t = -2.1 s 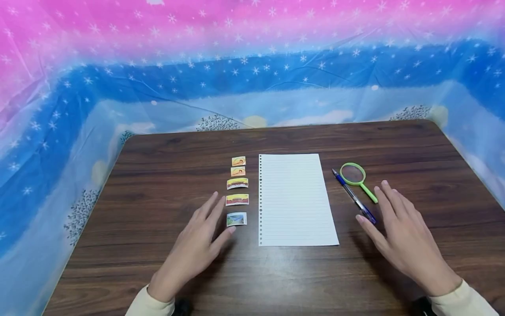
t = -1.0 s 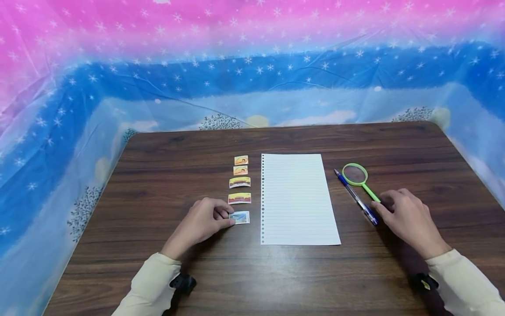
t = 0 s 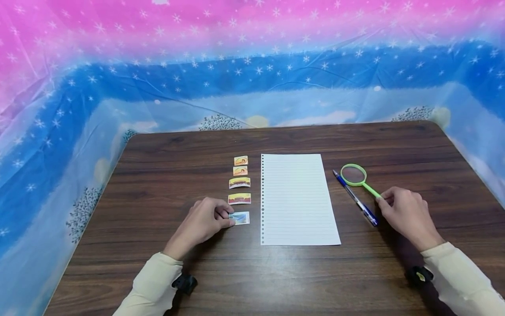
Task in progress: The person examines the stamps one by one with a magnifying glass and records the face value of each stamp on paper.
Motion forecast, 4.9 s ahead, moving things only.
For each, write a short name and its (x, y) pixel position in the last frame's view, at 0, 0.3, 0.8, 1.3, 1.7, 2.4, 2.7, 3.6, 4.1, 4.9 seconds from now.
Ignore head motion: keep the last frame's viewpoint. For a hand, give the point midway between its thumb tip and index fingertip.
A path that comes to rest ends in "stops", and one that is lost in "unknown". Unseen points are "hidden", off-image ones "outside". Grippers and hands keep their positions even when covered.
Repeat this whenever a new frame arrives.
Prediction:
green magnifying glass: (360, 180) (359, 176) (334, 174) (291, 183) (274, 198) (258, 215) (257, 216) (257, 217) (268, 203) (318, 175)
right hand: (369, 197) (369, 192) (347, 188) (308, 193) (292, 204) (279, 218) (277, 219) (278, 219) (288, 210) (332, 187)

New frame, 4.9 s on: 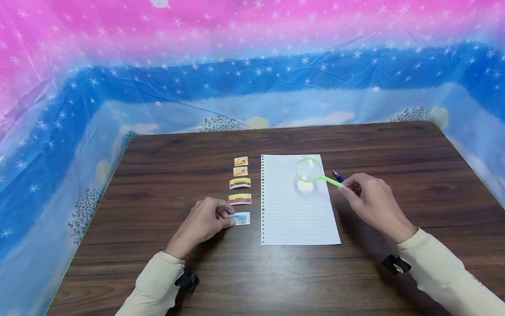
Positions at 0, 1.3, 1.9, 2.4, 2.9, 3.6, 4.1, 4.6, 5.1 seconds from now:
green magnifying glass: (317, 175) (369, 178) (370, 180) (369, 181) (371, 176) stops
blue ballpoint pen: (339, 177) (339, 177) (339, 177) (339, 177) (339, 177) (339, 177) (339, 177) (362, 196) (367, 189)
left hand: (232, 216) (232, 216) (232, 216) (232, 216) (231, 216) (241, 214) (263, 218) (276, 226) (277, 226)
right hand: (332, 187) (377, 190) (377, 193) (374, 196) (373, 193) (352, 190) (343, 197) (345, 195) (347, 190)

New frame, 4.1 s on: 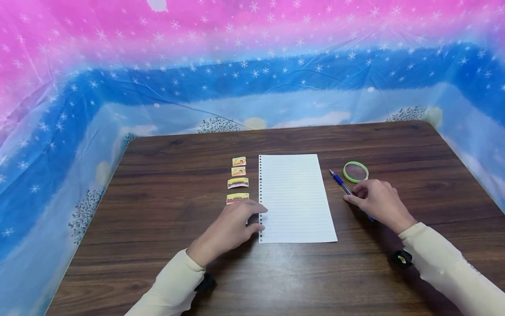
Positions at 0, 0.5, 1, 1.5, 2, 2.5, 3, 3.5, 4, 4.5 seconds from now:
blue ballpoint pen: (348, 191) (349, 192) (350, 185) (346, 180) (343, 174) (339, 169) (330, 165) (319, 159) (310, 161) (298, 163)
left hand: (261, 216) (273, 224) (275, 225) stops
right hand: (339, 195) (341, 194) (343, 189) (340, 182) (336, 174) (331, 169) (321, 164) (307, 159) (290, 165) (277, 166)

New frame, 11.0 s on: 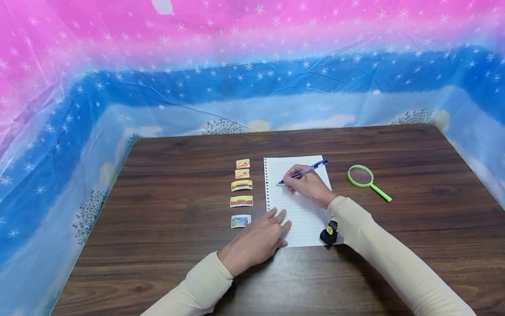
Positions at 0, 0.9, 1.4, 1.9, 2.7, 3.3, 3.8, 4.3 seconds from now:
blue ballpoint pen: (302, 172) (307, 171) (320, 171) (332, 173) (356, 174) (367, 180) (370, 184) (367, 191)
left hand: (282, 229) (282, 230) (278, 222) (260, 208) (241, 198) (238, 199) stops
right hand: (279, 179) (282, 176) (295, 175) (309, 175) (337, 174) (352, 178) (357, 182) (359, 191)

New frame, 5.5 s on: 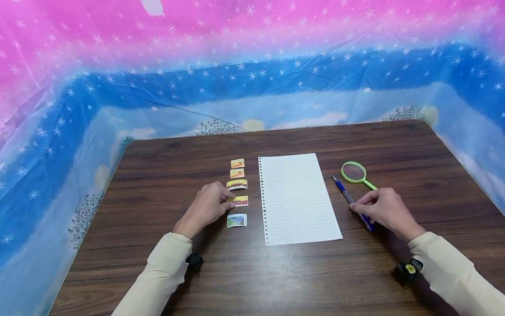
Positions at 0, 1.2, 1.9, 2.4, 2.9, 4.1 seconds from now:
green magnifying glass: (360, 176) (360, 176) (359, 177) (358, 174) (343, 167) (282, 176)
right hand: (344, 205) (367, 190) (367, 192) (365, 189) (352, 181) (294, 187)

